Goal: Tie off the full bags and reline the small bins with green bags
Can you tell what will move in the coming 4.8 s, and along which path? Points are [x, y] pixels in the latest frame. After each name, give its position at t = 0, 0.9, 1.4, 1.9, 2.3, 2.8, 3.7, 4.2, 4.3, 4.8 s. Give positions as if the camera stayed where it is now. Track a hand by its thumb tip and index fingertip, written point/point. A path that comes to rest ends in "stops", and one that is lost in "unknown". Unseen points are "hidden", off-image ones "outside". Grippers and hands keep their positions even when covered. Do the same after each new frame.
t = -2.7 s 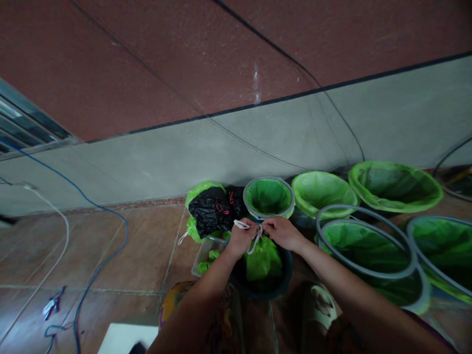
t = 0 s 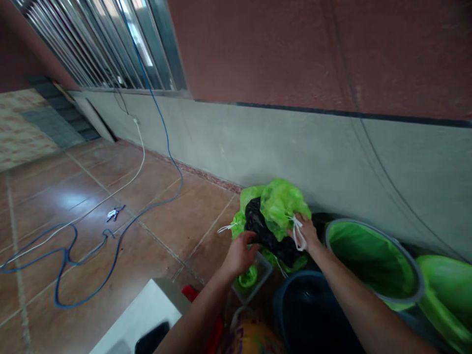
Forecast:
full green bag with white drawstring: [284, 207] [273, 206] [278, 208] [284, 209] stops
empty green bin liner: [249, 276] [249, 276] [250, 270] [248, 273] [348, 278] hidden hidden hidden hidden hidden
left hand: [257, 246]/[257, 236] [262, 266]/[263, 262] [245, 272]/[246, 266] [249, 266]/[252, 267] [266, 266]/[272, 262] unknown
right hand: [291, 220]/[289, 218] [265, 218]/[267, 209] unknown

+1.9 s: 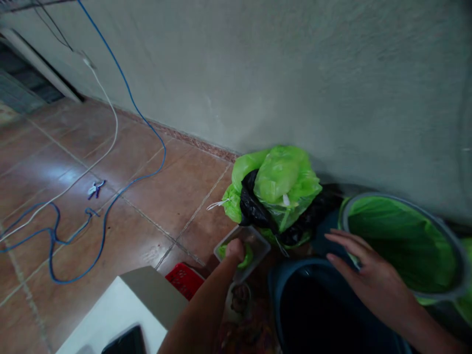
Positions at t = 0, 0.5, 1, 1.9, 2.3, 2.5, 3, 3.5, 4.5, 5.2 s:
left hand: [243, 247]/[246, 248] outside/[275, 350] unknown
right hand: [330, 253]/[325, 236] outside unknown

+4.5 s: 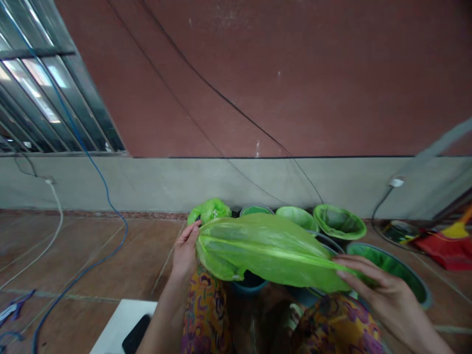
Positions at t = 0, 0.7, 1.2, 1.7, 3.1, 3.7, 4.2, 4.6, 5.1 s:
empty green bin liner: [262, 250] [271, 244] [315, 271] [289, 307] [275, 282] [277, 300] [262, 278] [255, 256] [244, 256]
left hand: [201, 227]/[201, 222] [207, 237]/[205, 236] [256, 258]/[259, 231] [239, 244]/[239, 242] [207, 228]/[207, 228] [286, 241]/[288, 240] [221, 207]/[222, 209] [195, 189]/[192, 193] [199, 199]/[196, 200]
right hand: [339, 275]/[334, 265] [355, 260]/[348, 258] [277, 253]/[274, 261] [300, 293]/[292, 277] [349, 274]/[344, 271] [281, 247]/[277, 250] [292, 264]/[288, 267] [317, 260]/[315, 257] [276, 280]/[277, 277]

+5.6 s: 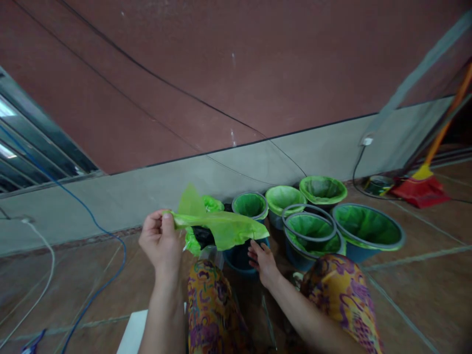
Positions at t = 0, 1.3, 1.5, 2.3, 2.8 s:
empty green bin liner: [218, 224] [242, 231] [238, 230] [260, 215] [244, 220]
left hand: [170, 213]/[170, 215] [177, 231]/[178, 233] [175, 231]/[174, 234] unknown
right hand: [253, 239]/[257, 243] [298, 214]/[300, 209] [296, 223]/[293, 212] [296, 183]/[295, 191] [245, 225]/[243, 187]

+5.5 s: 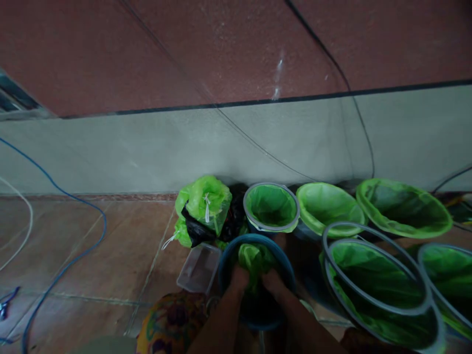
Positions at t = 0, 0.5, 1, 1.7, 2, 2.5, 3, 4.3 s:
empty green bin liner: [254, 264] [255, 272] [260, 277] [265, 273] [269, 276] [268, 285] [268, 284] [265, 291]
left hand: [255, 269]/[253, 263] [257, 268]/[255, 273] unknown

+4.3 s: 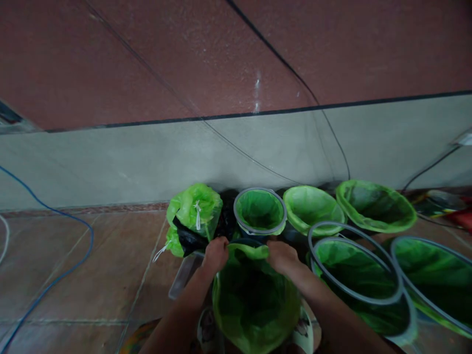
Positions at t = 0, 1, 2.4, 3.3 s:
left hand: [222, 248]/[228, 248] [225, 249]/[232, 251] [218, 254]/[218, 248] [225, 247]/[226, 247]
right hand: [270, 259]/[266, 248] [263, 246]/[257, 243] [265, 248]/[267, 233] [276, 259]/[273, 261]

